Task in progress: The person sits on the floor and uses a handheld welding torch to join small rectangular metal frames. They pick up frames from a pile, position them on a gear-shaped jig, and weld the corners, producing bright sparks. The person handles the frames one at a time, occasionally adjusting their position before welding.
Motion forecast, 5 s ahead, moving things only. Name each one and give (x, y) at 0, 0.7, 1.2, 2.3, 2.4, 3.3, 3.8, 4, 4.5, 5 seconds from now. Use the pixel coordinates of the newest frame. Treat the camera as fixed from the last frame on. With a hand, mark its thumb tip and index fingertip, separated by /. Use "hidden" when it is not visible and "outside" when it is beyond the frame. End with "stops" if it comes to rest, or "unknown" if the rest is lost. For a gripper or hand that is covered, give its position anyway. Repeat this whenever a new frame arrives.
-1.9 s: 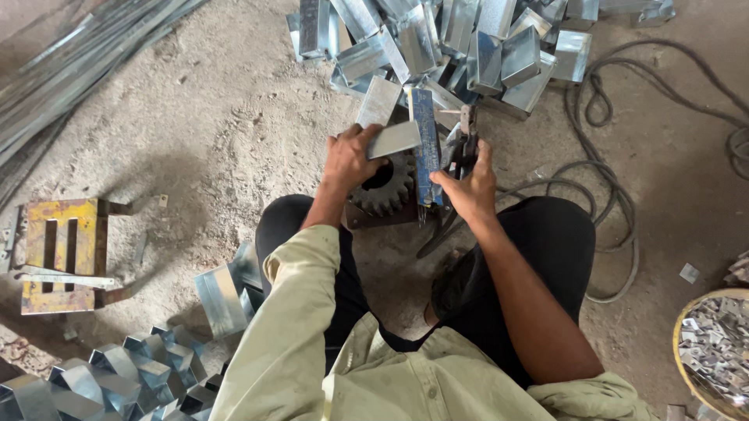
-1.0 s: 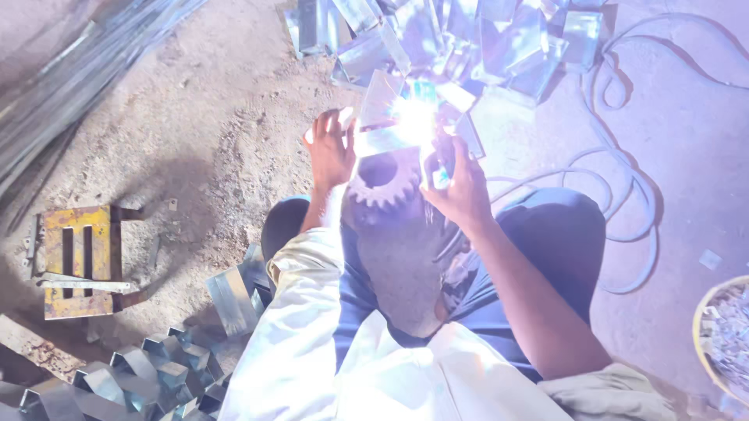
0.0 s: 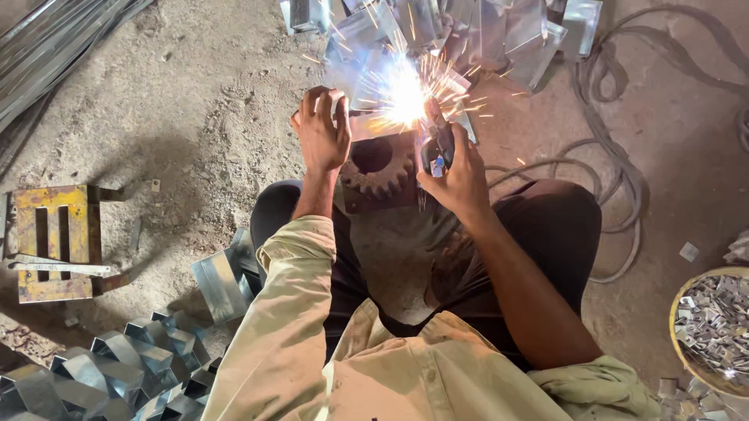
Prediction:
handheld welding torch: (439, 138) (459, 132) (444, 139) (436, 143) (436, 144) (463, 135) (457, 145) (458, 136) (449, 143) (447, 143)
rectangular metal frame: (374, 125) (380, 126) (368, 116) (364, 116) (365, 116) (363, 123) (373, 140) (375, 138) stops
left hand: (342, 100)/(339, 96) (385, 153)/(373, 115) (365, 118)/(357, 109) (335, 127)/(342, 133) (335, 129)/(344, 135) (373, 162)/(379, 145) (382, 121)/(384, 114) (385, 125)/(387, 114) (352, 101)/(349, 90) (341, 100)/(338, 87)
right hand: (424, 170)/(453, 121) (431, 163)/(471, 119) (425, 174)/(464, 123) (420, 182)/(449, 128) (420, 176)/(445, 133) (442, 173)/(471, 127) (433, 183)/(467, 123) (441, 175)/(471, 129) (434, 179)/(465, 129) (431, 176)/(459, 130)

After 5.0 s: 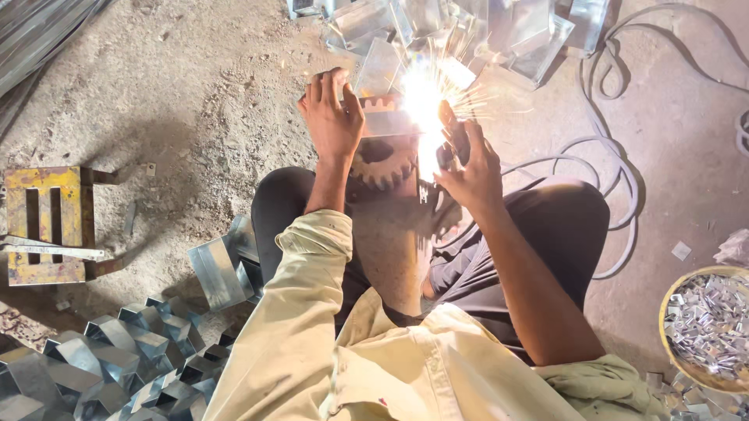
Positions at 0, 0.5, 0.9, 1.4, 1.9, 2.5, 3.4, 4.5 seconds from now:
handheld welding torch: (453, 136) (465, 132) (473, 128) (455, 135) (446, 141) (448, 144) (475, 131) (470, 120)
rectangular metal frame: (380, 124) (384, 123) (381, 106) (376, 106) (376, 107) (371, 106) outside hidden
left hand: (346, 88)/(344, 74) (347, 89)/(344, 69) (385, 124)/(365, 105) (373, 108)/(369, 105) (375, 107)/(372, 116) (345, 110)/(359, 114) (378, 42)/outside (239, 268)/(223, 266)
right hand: (435, 169)/(465, 122) (446, 163)/(472, 120) (447, 167)/(480, 120) (440, 173)/(471, 123) (435, 175)/(463, 126) (438, 174)/(459, 125) (450, 166)/(488, 120) (450, 153)/(479, 108)

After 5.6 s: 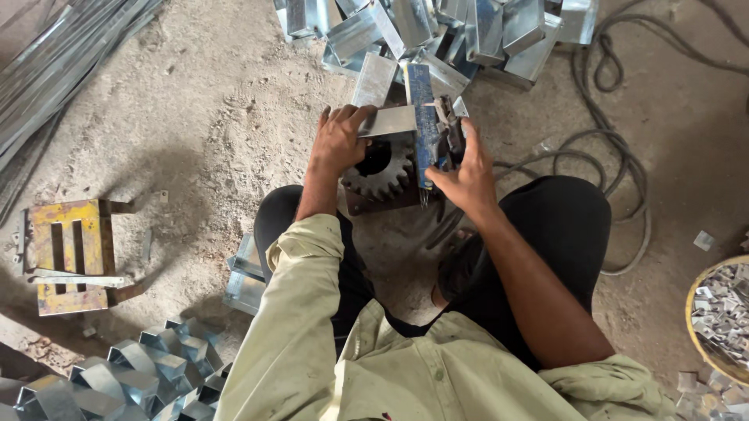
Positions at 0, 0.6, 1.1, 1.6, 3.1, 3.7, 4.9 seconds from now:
handheld welding torch: (448, 132) (441, 140) (446, 135) (451, 130) (437, 147) (437, 149) (450, 130)
rectangular metal frame: (380, 122) (381, 121) (381, 122) (381, 122) (361, 123) (362, 120) (367, 117)
left hand: (365, 140)/(373, 108) (350, 100)/(349, 89) (319, 87)/(311, 71) (357, 110)/(337, 83) (356, 124)/(354, 130) (341, 132)/(352, 129) (373, 144)/(378, 139)
right hand: (429, 168)/(464, 118) (424, 168)/(452, 119) (426, 160)/(455, 120) (428, 164)/(464, 114) (421, 171)/(445, 123) (423, 174)/(443, 122) (429, 165)/(462, 113)

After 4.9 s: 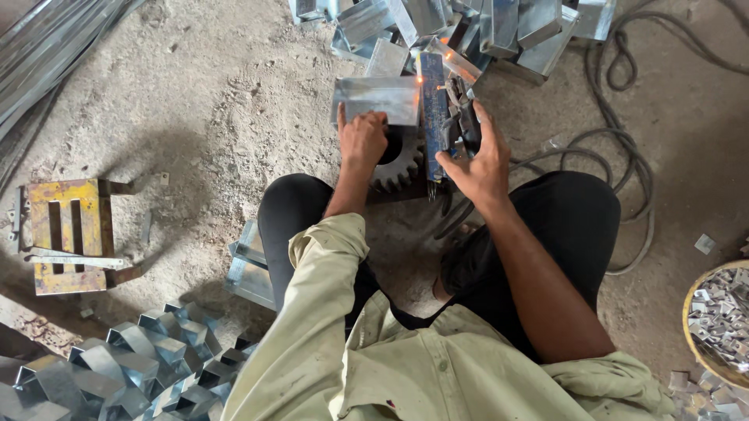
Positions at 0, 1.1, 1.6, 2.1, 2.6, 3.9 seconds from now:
handheld welding torch: (462, 117) (449, 125) (451, 128) (463, 120) (464, 118) (497, 110)
rectangular metal frame: (376, 102) (386, 116) (386, 116) (390, 114) (391, 112) (376, 89)
left hand: (380, 130)/(385, 125) (342, 83)/(342, 68) (348, 86)/(345, 69) (331, 84)/(333, 62) (387, 132)/(385, 96) (380, 108)/(363, 100)
right hand: (438, 153)/(475, 100) (431, 159)/(464, 106) (431, 155)/(459, 106) (437, 152)/(477, 102) (438, 148)/(480, 100) (461, 138)/(514, 97)

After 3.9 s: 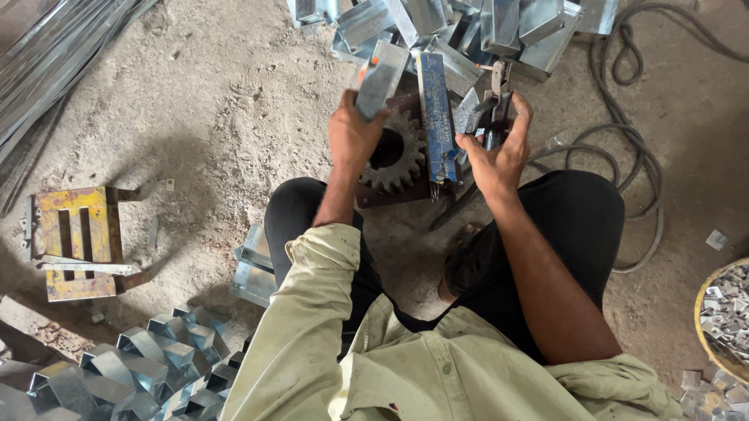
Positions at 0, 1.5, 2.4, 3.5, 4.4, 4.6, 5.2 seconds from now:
handheld welding torch: (495, 108) (447, 136) (462, 127) (432, 118) (431, 128) (435, 113) (419, 126)
rectangular metal frame: (374, 90) (370, 112) (330, 5) hidden hidden hidden hidden
rectangular metal frame: (254, 268) (254, 268) (254, 268) (257, 259) (260, 78) (370, 116) (368, 114)
left hand: (380, 108)/(363, 101) (353, 126)/(368, 125) (338, 6)/outside (268, 245)/(261, 246) (279, 105)/(233, 88) (361, 141)/(350, 98) (357, 130)/(347, 89)
right hand: (460, 136)/(512, 94) (431, 162)/(453, 118) (440, 155)/(477, 106) (414, 151)/(443, 106) (406, 148)/(441, 101) (410, 147)/(444, 99) (404, 156)/(433, 105)

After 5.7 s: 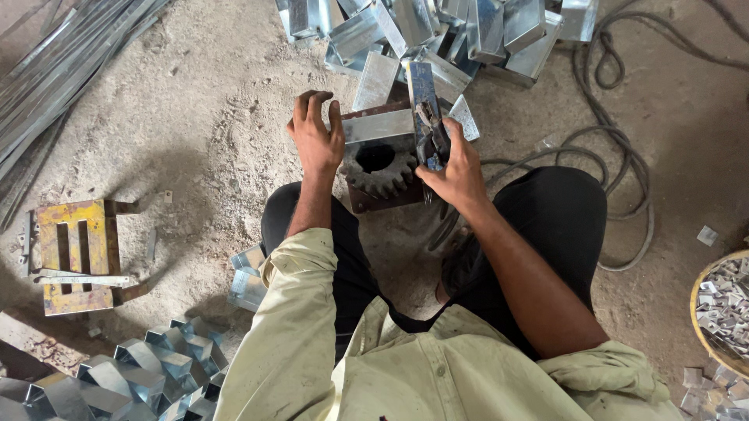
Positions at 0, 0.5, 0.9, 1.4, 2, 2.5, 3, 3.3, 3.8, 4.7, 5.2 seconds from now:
handheld welding torch: (433, 136) (435, 138) (439, 140) (443, 143) (448, 132) (448, 128) (433, 140) (432, 141) (432, 140) (447, 131) (449, 131)
rectangular metal frame: (376, 126) (374, 128) (377, 128) (381, 127) (386, 126) (368, 117) (365, 119) (365, 121) (367, 117) (368, 119) (361, 137)
left hand: (334, 104)/(330, 96) (330, 103)/(328, 96) (325, 102)/(321, 91) (317, 97)/(312, 88) (390, 148)/(373, 110) (364, 120)/(352, 112) (367, 122)/(367, 129) (367, 124)/(368, 130) (346, 130)/(356, 132) (354, 124)/(368, 130) (373, 165)/(376, 149)
right hand: (420, 168)/(444, 118) (419, 172)/(444, 121) (419, 156)/(440, 131) (425, 165)/(447, 122) (431, 160)/(462, 113) (428, 162)/(462, 112) (424, 174)/(446, 123) (423, 174)/(444, 122) (424, 173)/(443, 122) (429, 163)/(459, 115) (432, 165)/(463, 115)

